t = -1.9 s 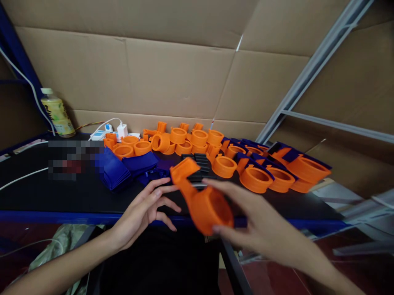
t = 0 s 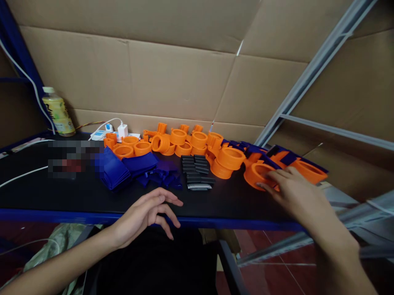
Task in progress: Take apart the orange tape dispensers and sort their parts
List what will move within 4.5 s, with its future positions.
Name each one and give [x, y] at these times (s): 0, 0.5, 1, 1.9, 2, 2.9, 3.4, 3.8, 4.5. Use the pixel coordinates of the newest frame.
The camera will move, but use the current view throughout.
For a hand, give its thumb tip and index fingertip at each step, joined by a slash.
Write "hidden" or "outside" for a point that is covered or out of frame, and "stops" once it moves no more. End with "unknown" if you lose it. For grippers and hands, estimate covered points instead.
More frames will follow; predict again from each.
orange tape dispenser body: [259, 175] [183, 209] [170, 233] [165, 240] [166, 226] [150, 233] [161, 249] [146, 244] [136, 244]
blue plastic flap: hidden [189, 187] [171, 198] [182, 200] [175, 194] [142, 159] stops
small blue side cover: hidden [161, 177] [155, 194] [141, 193] [142, 187] [146, 185] [156, 190] [155, 181] [154, 173]
serrated metal blade: hidden hidden hidden hidden hidden hidden [144, 186] [134, 187] [149, 185]
black roller: hidden hidden hidden hidden hidden hidden [148, 191] [138, 191] [150, 193]
left hand: [165, 195]/[176, 201] [155, 199]/[167, 182] [162, 197]/[162, 192] [147, 192]/[154, 194] [145, 191]/[152, 189] [141, 177]/[158, 179] [150, 186]/[151, 195] [144, 185]/[146, 194] [155, 187]/[157, 186]
right hand: [263, 180]/[265, 181] [209, 238]/[199, 235] [176, 207]/[171, 194] [181, 184]/[174, 176] [174, 177]/[172, 172] [145, 147]/[140, 145] [163, 197]/[157, 185] unknown

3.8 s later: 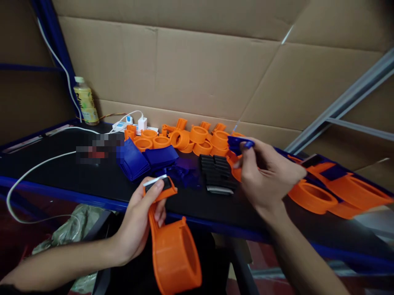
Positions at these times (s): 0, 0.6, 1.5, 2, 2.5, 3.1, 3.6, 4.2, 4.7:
orange tape dispenser body: [172, 244] [158, 240] [156, 234] [174, 254] [166, 250] [188, 233] [303, 184] [289, 194] [289, 194]
small blue side cover: [176, 178] [173, 169] hidden hidden hidden hidden hidden hidden hidden
serrated metal blade: [155, 180] [169, 181] [219, 188] [221, 189] stops
black roller: [160, 186] [170, 188] [173, 186] [193, 202] [234, 176] hidden hidden hidden hidden
left hand: [167, 180]/[167, 189] [177, 184]/[177, 183] [180, 184]/[180, 184] [203, 203]/[198, 200] [188, 188]/[189, 192] [178, 178]/[184, 178] [177, 187]/[180, 169] [182, 197]/[189, 187] [184, 201]/[192, 197]

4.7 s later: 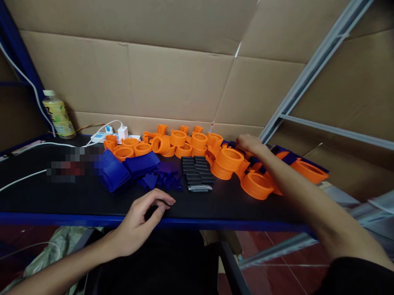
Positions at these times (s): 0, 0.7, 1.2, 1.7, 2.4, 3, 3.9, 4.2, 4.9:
orange tape dispenser body: [240, 150] [245, 122] [162, 253] [160, 245] [161, 236] [166, 238] [168, 237] [161, 236] [157, 228]
blue plastic flap: hidden [252, 110] [167, 203] [161, 197] [161, 193] [164, 194] [172, 195] [168, 155] [140, 162]
small blue side cover: hidden [239, 104] [141, 197] [144, 194] [149, 188] [152, 191] [150, 195] [145, 191] [148, 183]
left hand: [164, 205]/[172, 200] [165, 204]/[173, 202] [139, 188]/[153, 175] [148, 192]/[151, 179] [153, 187]/[155, 181] [154, 192]/[157, 181] [153, 195]/[156, 180] [146, 190]/[155, 177] [139, 179]/[154, 178]
right hand: [233, 134]/[233, 132] [258, 111]/[264, 111] [191, 212]/[180, 200] [166, 203]/[166, 197] [166, 196]/[165, 194] [174, 201]/[167, 198] [171, 190]/[171, 183] [171, 150]/[158, 145] [149, 150]/[137, 150]

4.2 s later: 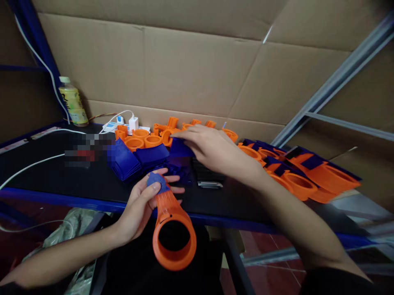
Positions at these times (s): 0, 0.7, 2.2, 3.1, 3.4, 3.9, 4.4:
orange tape dispenser body: [172, 229] [167, 221] [159, 234] [163, 234] stops
blue plastic flap: [181, 149] [152, 154] stops
small blue side cover: [157, 183] [160, 176] [176, 166] hidden hidden hidden hidden
serrated metal blade: hidden hidden [165, 181] [212, 183] stops
black roller: hidden hidden [166, 188] [169, 189] [169, 190] [221, 166] [217, 164]
left hand: [159, 182]/[167, 170] [151, 171]/[166, 171] [173, 185]/[173, 183] [176, 189]/[177, 185] [180, 191]/[178, 186] [178, 185]/[178, 184] [177, 185]/[176, 184]
right hand: [185, 143]/[172, 138] [163, 142]/[150, 141] [174, 161]/[165, 155] [224, 180]/[215, 179] [182, 202]/[174, 189] [222, 171]/[217, 164] [219, 165]/[213, 162]

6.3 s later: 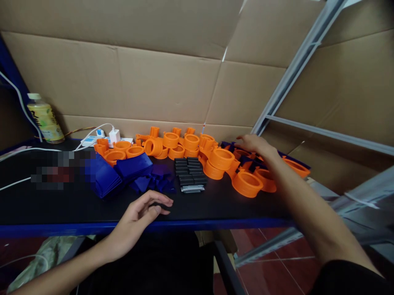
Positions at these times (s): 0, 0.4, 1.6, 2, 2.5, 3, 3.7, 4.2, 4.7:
orange tape dispenser body: [241, 149] [250, 153] stops
orange tape dispenser body: [293, 166] [287, 166] [151, 229] [148, 236] [147, 245] [144, 242] [142, 235] [150, 238] [136, 247]
blue plastic flap: hidden hidden [153, 183] [155, 187] [170, 195] [164, 169] [132, 164] stops
small blue side cover: hidden hidden [137, 184] [141, 185] [136, 192] [141, 194] [140, 187] [152, 189] [204, 152]
serrated metal blade: hidden hidden hidden hidden hidden hidden hidden [138, 182] [122, 185]
black roller: hidden hidden hidden hidden hidden hidden hidden [140, 188] [126, 191]
left hand: [161, 204]/[170, 202] [163, 205]/[170, 203] [145, 187]/[147, 183] [147, 188]/[150, 188] [140, 191]/[153, 186] [146, 196]/[156, 183] [131, 177]/[152, 177] [142, 185]/[146, 192] [133, 187]/[142, 193]

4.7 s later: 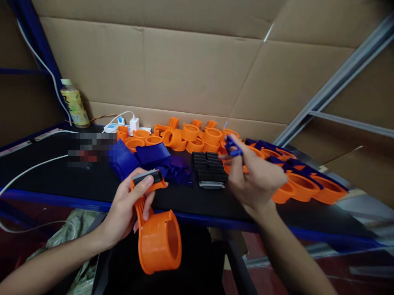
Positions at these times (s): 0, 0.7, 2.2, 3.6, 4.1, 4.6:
orange tape dispenser body: [158, 234] [159, 234] [159, 235] [162, 235] [161, 235] [181, 230]
small blue side cover: [233, 147] [176, 164] hidden hidden hidden hidden
serrated metal blade: [145, 173] [165, 179] [209, 183] stops
black roller: [148, 179] [165, 185] [168, 188] [215, 172] [208, 170] hidden
left hand: [155, 176]/[163, 182] [170, 184]/[173, 188] [175, 190]/[175, 187] [177, 189]/[176, 188] [176, 189]/[176, 188] [166, 180]/[172, 177]
right hand: [210, 165]/[199, 151] [184, 161]/[177, 156] [216, 182]/[213, 184] [218, 178]/[212, 171] [213, 173]/[207, 168] [193, 276]/[179, 202]

